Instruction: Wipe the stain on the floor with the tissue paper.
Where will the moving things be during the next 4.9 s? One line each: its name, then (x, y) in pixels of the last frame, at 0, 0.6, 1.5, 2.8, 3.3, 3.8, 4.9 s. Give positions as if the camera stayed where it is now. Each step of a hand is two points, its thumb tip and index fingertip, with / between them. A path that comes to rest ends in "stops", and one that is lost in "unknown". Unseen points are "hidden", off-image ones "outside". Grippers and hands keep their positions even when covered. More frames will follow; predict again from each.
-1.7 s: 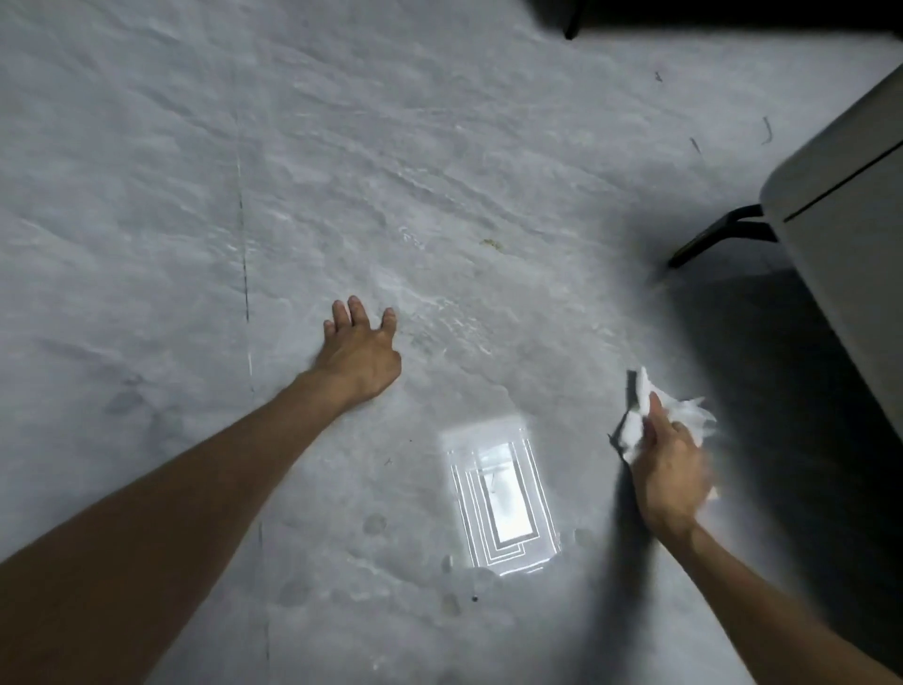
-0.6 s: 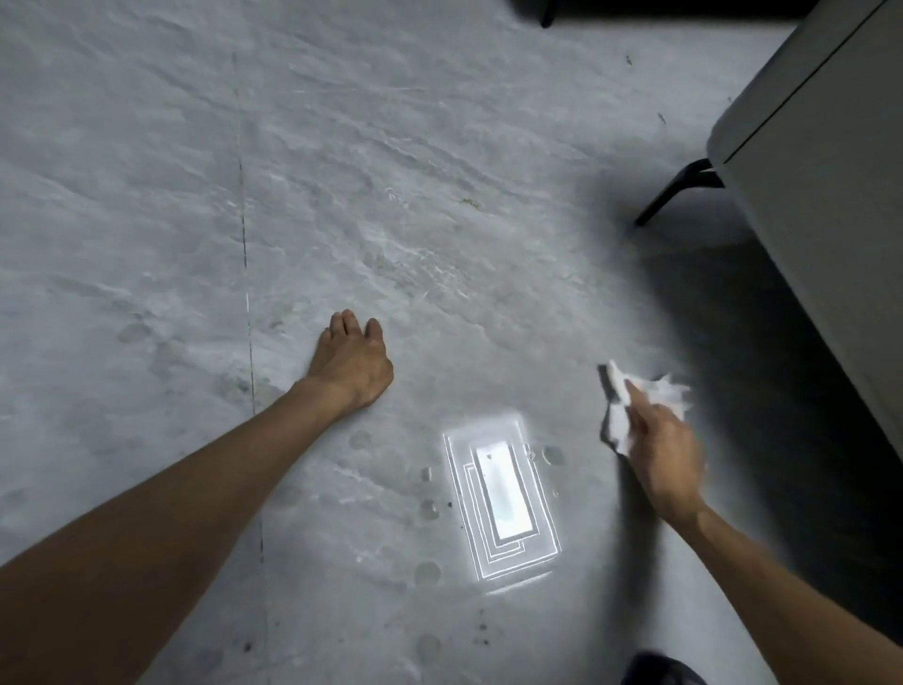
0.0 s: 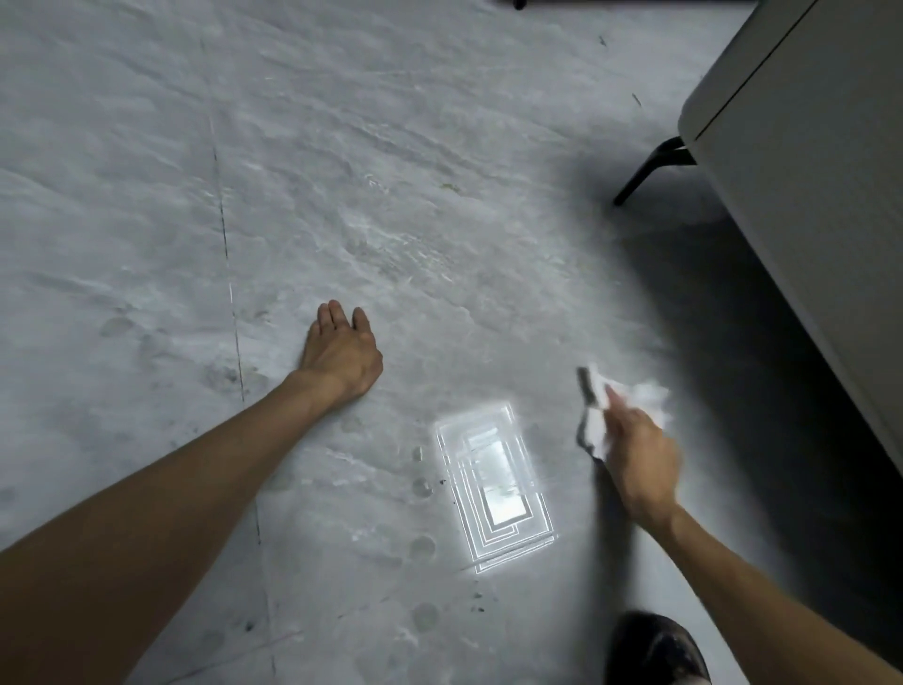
white tissue paper: (621, 407) (405, 339) (179, 415) (333, 236) (155, 312) (102, 420) (68, 534)
left hand: (368, 342)/(352, 301) (172, 363)/(165, 337) (20, 406)/outside (22, 393)/outside (20, 407)/outside (7, 412)/outside outside
right hand: (609, 442)/(606, 394) (411, 356)/(390, 314) (215, 418)/(151, 442) (330, 257)/(317, 227) (178, 323)/(134, 327) (137, 420)/(78, 431) (109, 525)/(31, 550)

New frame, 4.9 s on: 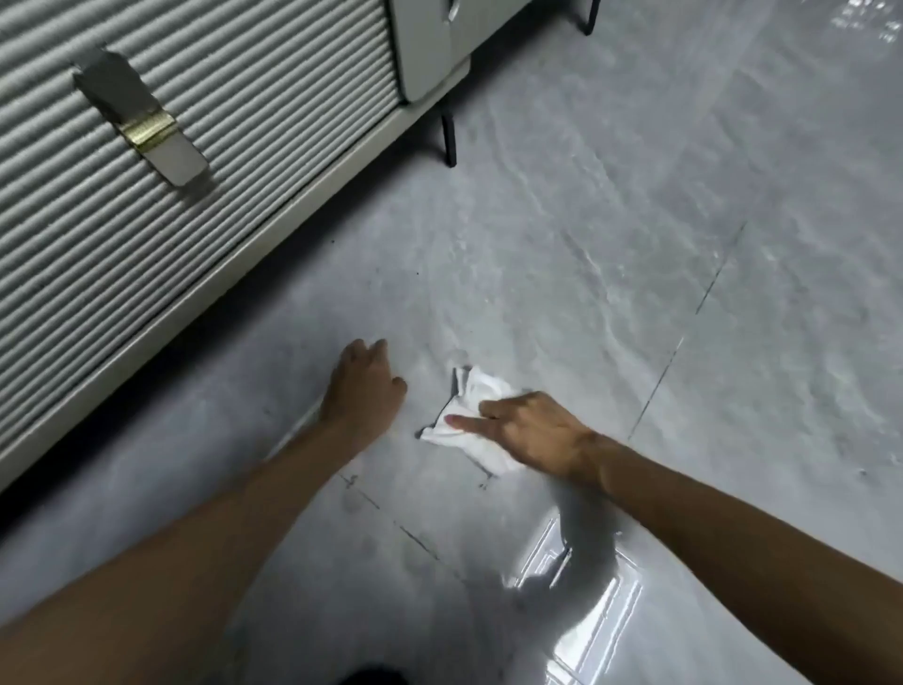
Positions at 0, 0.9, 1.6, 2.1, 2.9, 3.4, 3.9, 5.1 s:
white tissue paper: (477, 417) (493, 270) (330, 367) (334, 343) (302, 341) (307, 311) (421, 265) (478, 291)
left hand: (391, 378)/(377, 346) (381, 375)/(375, 334) (297, 408)/(305, 379) (303, 434)/(283, 401) (316, 441)/(291, 403) (318, 437)/(293, 396) (317, 442)/(289, 401) (305, 436)/(278, 400)
right hand: (496, 433)/(457, 407) (471, 308)/(461, 281) (337, 386)/(300, 384) (337, 357)/(330, 350) (294, 337)/(294, 329) (310, 308)/(306, 306) (424, 266)/(427, 260) (481, 301)/(476, 280)

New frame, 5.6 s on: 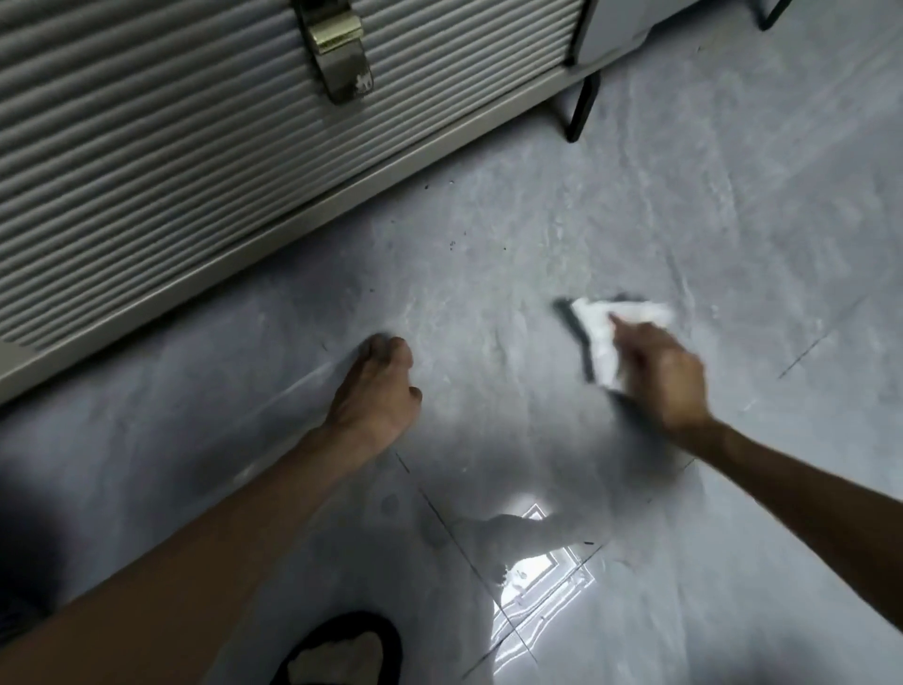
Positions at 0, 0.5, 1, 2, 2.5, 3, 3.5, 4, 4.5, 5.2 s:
white tissue paper: (614, 332) (451, 394) (547, 296) (668, 382) (596, 478) (694, 516) (662, 536) outside outside outside
left hand: (407, 386)/(404, 361) (395, 371)/(400, 352) (379, 384)/(382, 359) (452, 378)/(467, 354) (516, 429)/(523, 382) (624, 461)/(587, 361) (632, 469)/(595, 366) (690, 597)/(721, 502) (684, 596)/(713, 502) (680, 595)/(709, 501)
right hand: (603, 351)/(610, 329) (457, 423)/(429, 403) (543, 308)/(544, 288) (659, 400)/(661, 359) (627, 488)/(605, 459) (697, 546)/(678, 504) (643, 571)/(641, 525) outside outside outside

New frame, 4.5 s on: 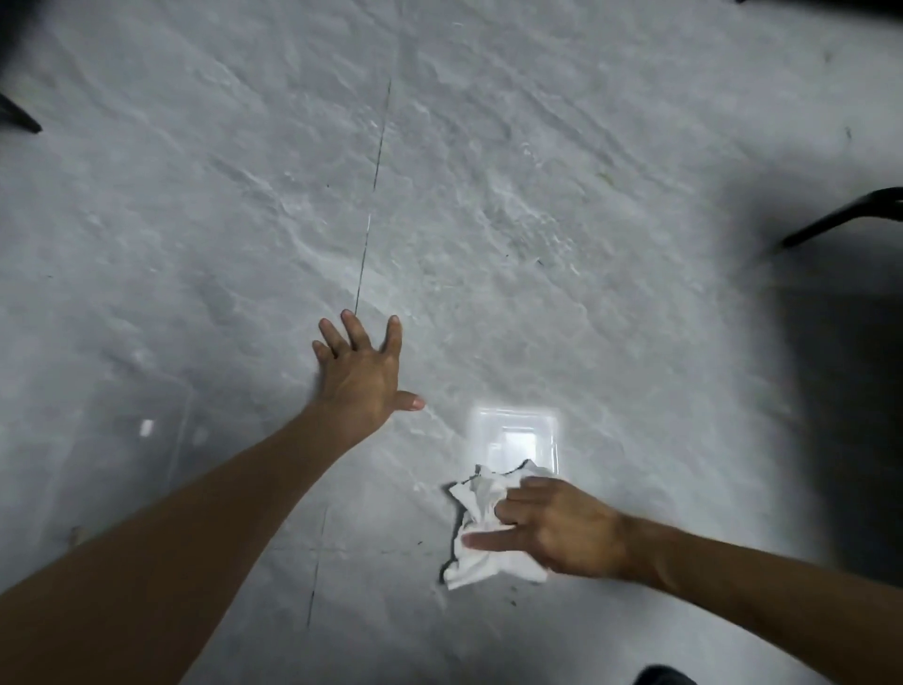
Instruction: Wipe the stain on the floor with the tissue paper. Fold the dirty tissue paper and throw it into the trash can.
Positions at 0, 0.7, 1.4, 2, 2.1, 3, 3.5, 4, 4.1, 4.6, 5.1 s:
white tissue paper: (491, 523) (548, 403) (474, 395) (546, 421) (432, 522) (562, 368) (484, 644) (603, 651) (609, 662) (544, 617) (552, 582)
left hand: (424, 393)/(390, 312) (424, 395)/(389, 314) (418, 396)/(377, 313) (417, 398)/(380, 321) (415, 396)/(380, 320) (416, 443)/(423, 385) (435, 539)/(476, 487) (550, 659)/(556, 597) (559, 668)/(560, 617) (508, 606)/(528, 557) (505, 616)/(518, 587)
right hand: (523, 506)/(479, 503) (552, 420)/(529, 386) (477, 416)/(448, 397) (512, 457)/(503, 415) (441, 528)/(415, 500) (542, 393)/(535, 376) (507, 636)/(472, 611) (603, 637)/(550, 622) (600, 627)/(539, 620) (645, 577)/(593, 574) (617, 569)/(579, 550)

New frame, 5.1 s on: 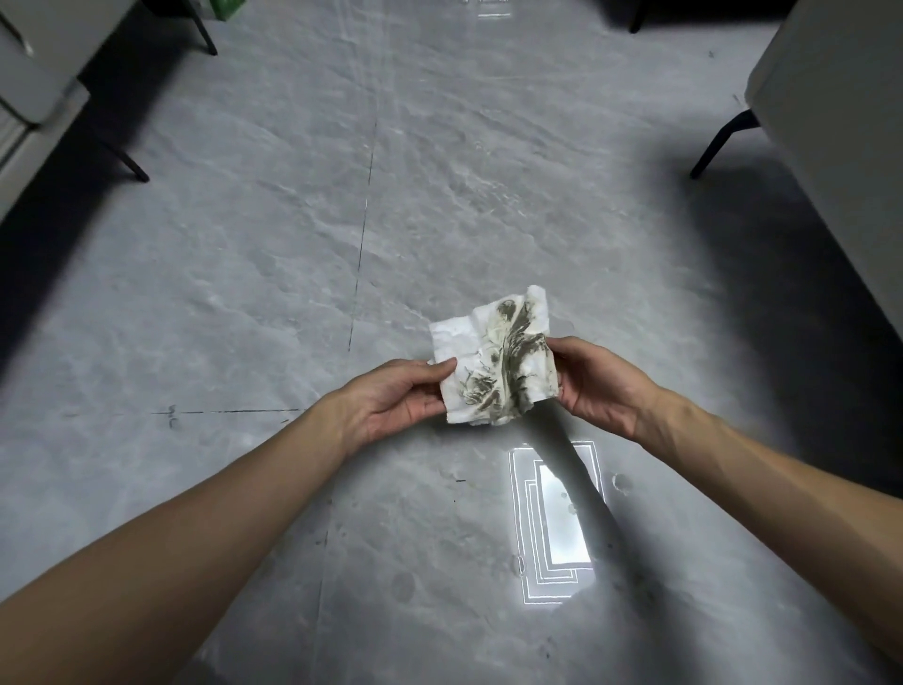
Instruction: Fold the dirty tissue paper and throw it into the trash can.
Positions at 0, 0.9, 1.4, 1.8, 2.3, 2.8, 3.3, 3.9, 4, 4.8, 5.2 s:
white tissue paper: (495, 359) (466, 386) (464, 390) (465, 395) (462, 398) (468, 397) (483, 428) (652, 384) (646, 429) (580, 468) (721, 555)
left hand: (459, 371)/(473, 369) (444, 370)/(457, 362) (435, 380)/(453, 371) (414, 390)/(426, 376) (393, 389)/(411, 383) (394, 379)/(436, 369) (462, 419)/(471, 417) (518, 402)/(530, 382) (516, 411)/(527, 391) (502, 413)/(502, 391) (499, 419)/(499, 396)
right hand: (540, 345)/(516, 343) (533, 361)/(514, 375) (514, 385)/(497, 388) (537, 404)/(523, 393) (545, 378)/(541, 380) (543, 374)/(551, 373) (526, 392)/(524, 406) (665, 442)/(667, 423) (645, 477)/(658, 459) (578, 514)/(575, 462) (703, 594)/(717, 548)

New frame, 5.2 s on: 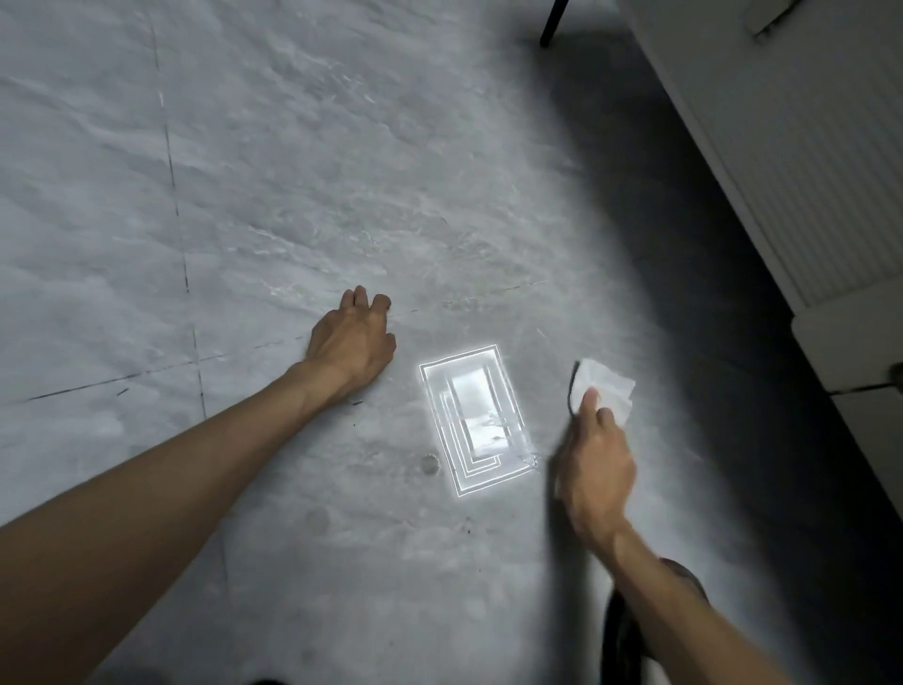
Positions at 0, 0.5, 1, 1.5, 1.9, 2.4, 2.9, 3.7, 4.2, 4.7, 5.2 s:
white tissue paper: (598, 403) (581, 408) (343, 422) (251, 506) (508, 318) (405, 312) (280, 382) (282, 675) outside (195, 542) (83, 534)
left hand: (384, 329)/(380, 307) (358, 340)/(365, 317) (221, 357)/(216, 327) (214, 362)/(211, 333) (263, 352)/(265, 325) (133, 432)/(123, 404) (51, 515)/(37, 488) (21, 647)/outside outside outside outside
right hand: (588, 438)/(595, 398) (575, 457)/(574, 406) (382, 434)/(349, 418) (315, 509)/(272, 497) (494, 330)/(497, 310) (414, 345)/(394, 305) (330, 407)/(279, 369) (330, 667)/outside outside (230, 509)/(199, 527) (130, 515)/(72, 537)

